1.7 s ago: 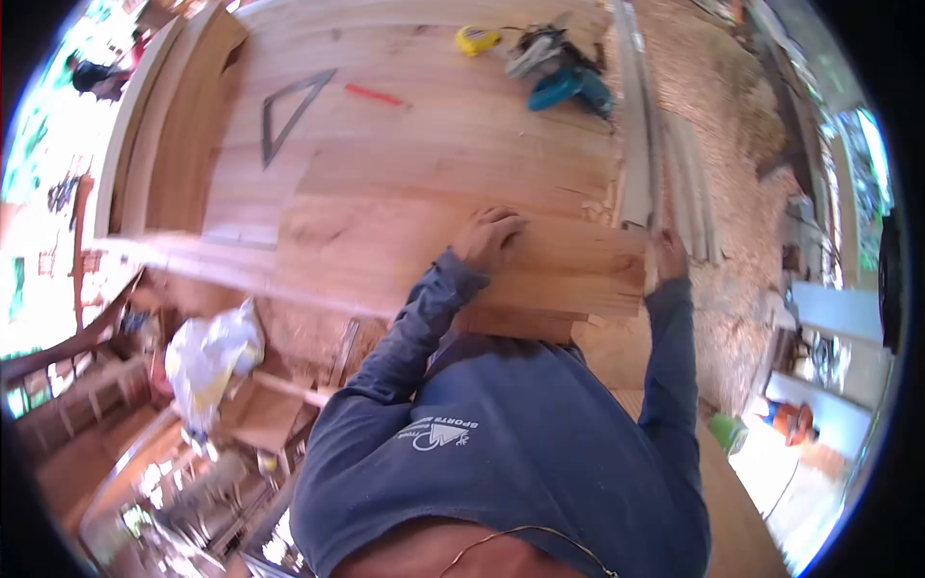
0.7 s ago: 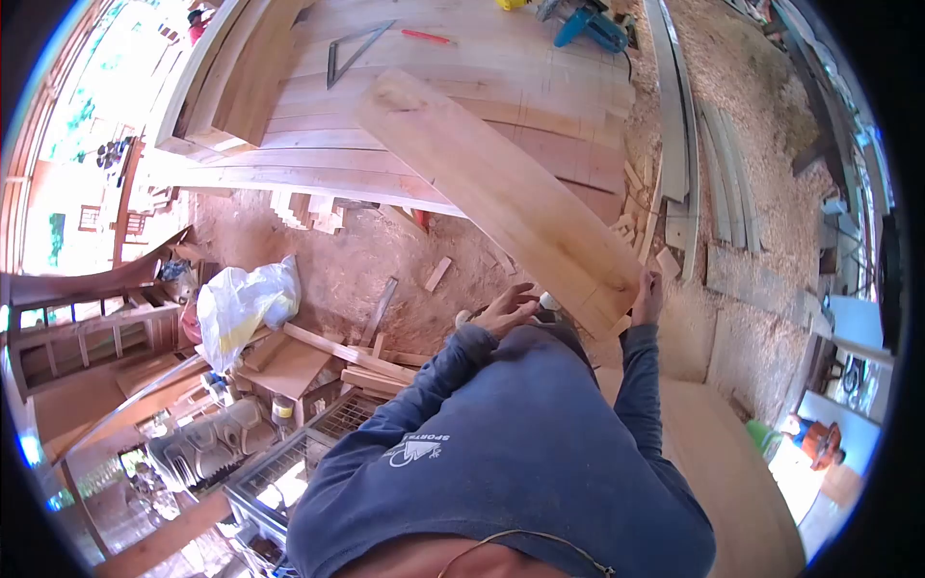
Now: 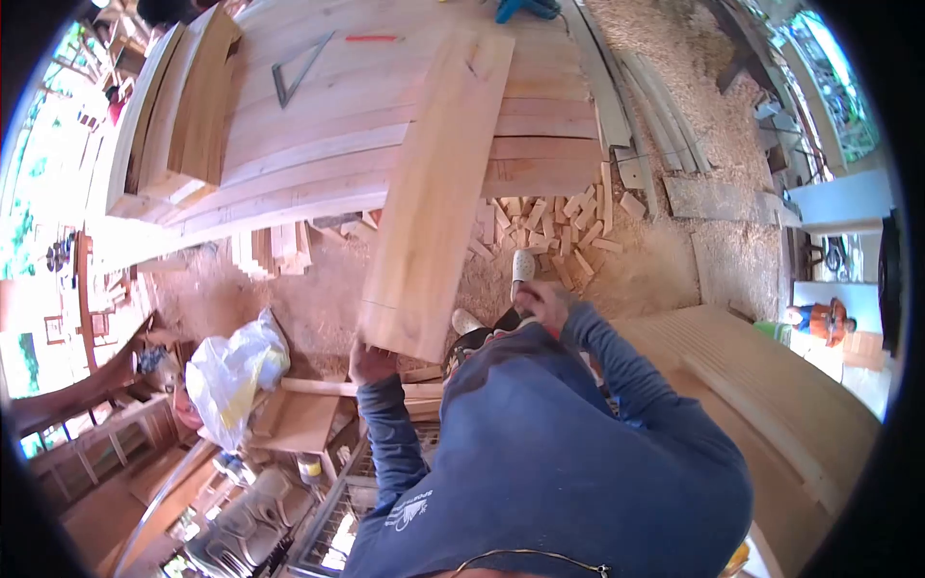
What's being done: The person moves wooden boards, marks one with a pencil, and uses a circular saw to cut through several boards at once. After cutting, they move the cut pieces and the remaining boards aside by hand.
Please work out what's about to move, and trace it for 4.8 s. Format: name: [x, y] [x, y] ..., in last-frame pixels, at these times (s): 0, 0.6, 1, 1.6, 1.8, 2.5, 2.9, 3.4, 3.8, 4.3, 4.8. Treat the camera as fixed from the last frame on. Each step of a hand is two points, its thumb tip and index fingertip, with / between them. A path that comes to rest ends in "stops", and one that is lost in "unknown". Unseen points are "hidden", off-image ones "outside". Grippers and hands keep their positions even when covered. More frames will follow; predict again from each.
wide wooden board: [438, 195] [433, 179] [438, 207] [485, 186] stops
left hand: [357, 334]/[371, 316] [282, 209]/[280, 219] [297, 133]/[290, 143] [461, 10]/[465, 24] [454, 10]/[460, 27] [455, 9]/[459, 25] [455, 11]/[461, 28] [460, 3]/[462, 20] stops
right hand: [520, 298]/[523, 296] [570, 69]/[578, 62] [486, 32]/[485, 28] [454, 24]/[458, 25] stops

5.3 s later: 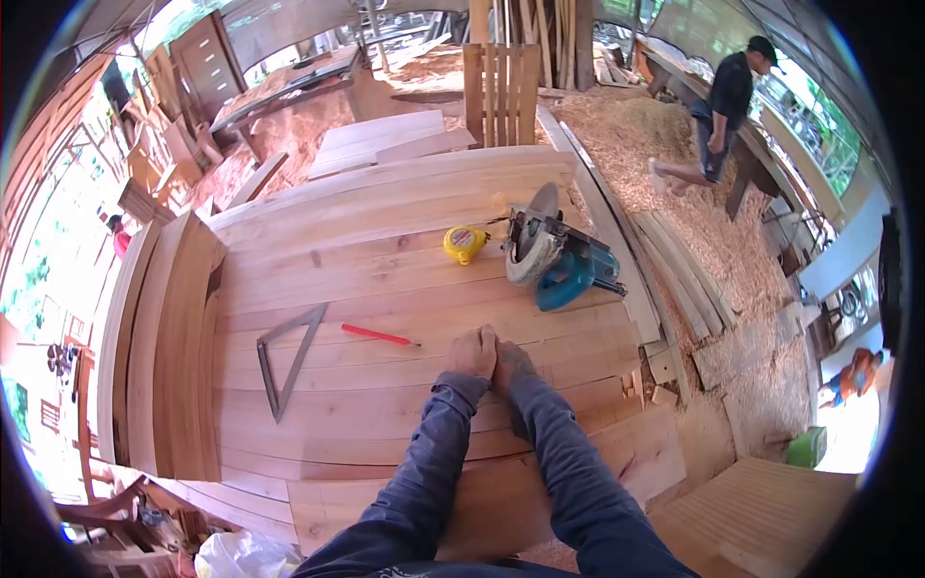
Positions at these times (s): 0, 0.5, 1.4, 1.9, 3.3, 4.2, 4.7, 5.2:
red carpenter pencil: [379, 335] [379, 335] [379, 335] [379, 335] [433, 300] [485, 332] [509, 334] [504, 339]
left hand: [487, 327]/[491, 343] [492, 332]/[490, 338] [490, 328]/[490, 323] [509, 344]/[480, 287] [437, 337]/[436, 323] [429, 315]/[430, 310] [437, 317]/[439, 318] [446, 334]/[442, 328]
right hand: [478, 362]/[486, 348] [470, 362]/[474, 347] [470, 354]/[473, 340] [481, 334]/[475, 301] [466, 333]/[469, 326] [489, 319]/[472, 325] [475, 324]/[475, 336] [472, 336]/[476, 334]

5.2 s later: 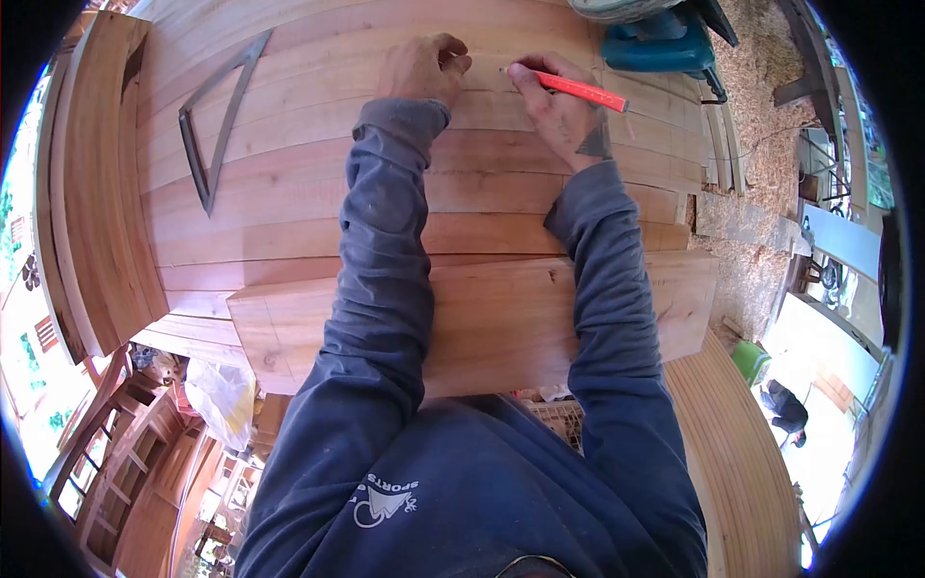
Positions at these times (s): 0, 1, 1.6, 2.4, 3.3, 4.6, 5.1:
red carpenter pencil: [567, 87] [566, 87] [573, 87] [576, 86] [577, 87] [583, 87] [587, 87]

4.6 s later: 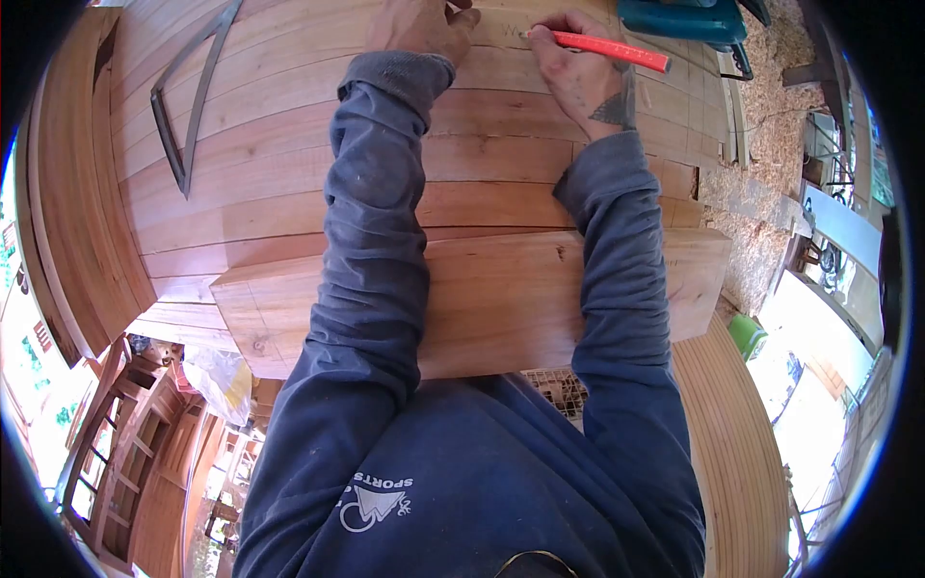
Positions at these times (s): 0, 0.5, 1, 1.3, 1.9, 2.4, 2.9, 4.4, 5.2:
red carpenter pencil: [600, 46] [606, 47] [608, 46] [602, 48] [607, 48] [608, 46] [615, 46] [624, 44] [610, 45]
right hand: [534, 27]/[536, 29] [542, 23]/[544, 26] [546, 23]/[559, 30] [541, 26]/[555, 32] [541, 27]/[547, 29] [546, 25]/[561, 29] [556, 24]/[570, 32] [563, 25]/[564, 36] [546, 13]/[551, 23]

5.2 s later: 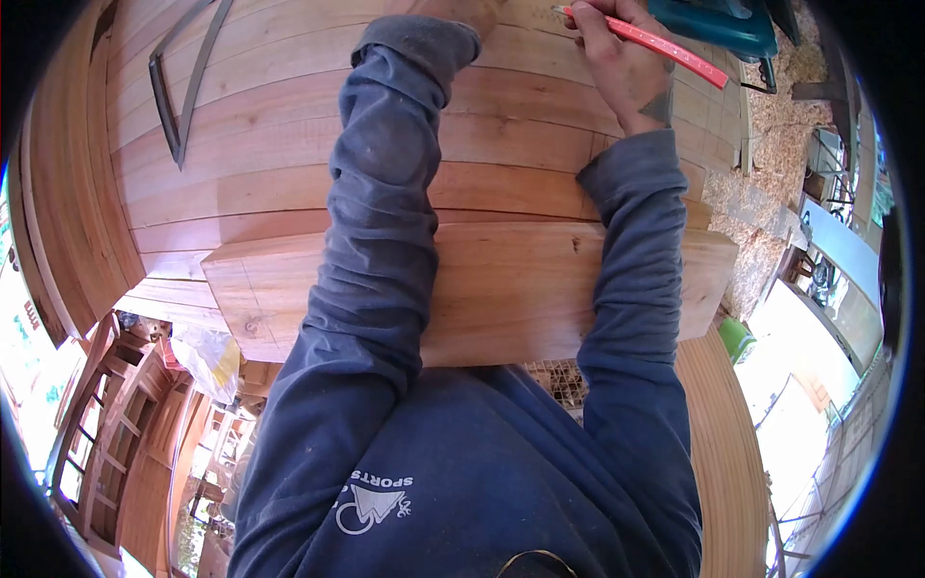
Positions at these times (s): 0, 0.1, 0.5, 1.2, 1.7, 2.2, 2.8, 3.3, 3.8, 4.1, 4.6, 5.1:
red carpenter pencil: [647, 40] [637, 40] [620, 37] [628, 36] [641, 39] [639, 38] [655, 40] [648, 39] [656, 39] [659, 42] [657, 41] [672, 45]
right hand: outside/[588, 10] [573, 0]/[580, 8] [555, 1]/[561, 6] [565, 6]/[570, 10] [578, 5]/[578, 12] [573, 8]/[579, 15] [594, 8]/[588, 17] [586, 9]/[586, 18] [592, 10]/[591, 17] [596, 12]/[592, 22] [595, 13]/[595, 23] [613, 12]/[607, 19]

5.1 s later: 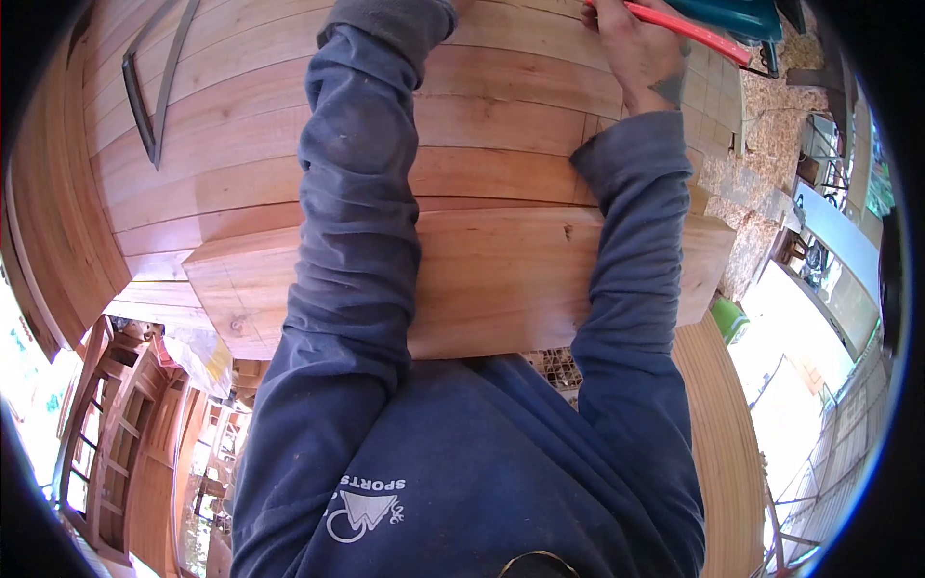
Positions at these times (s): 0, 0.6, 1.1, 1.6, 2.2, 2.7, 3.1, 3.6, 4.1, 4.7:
red carpenter pencil: [671, 23] [665, 22] [683, 29] [663, 21] [646, 13] [636, 12] [637, 12] [644, 13] [665, 18] [650, 15]

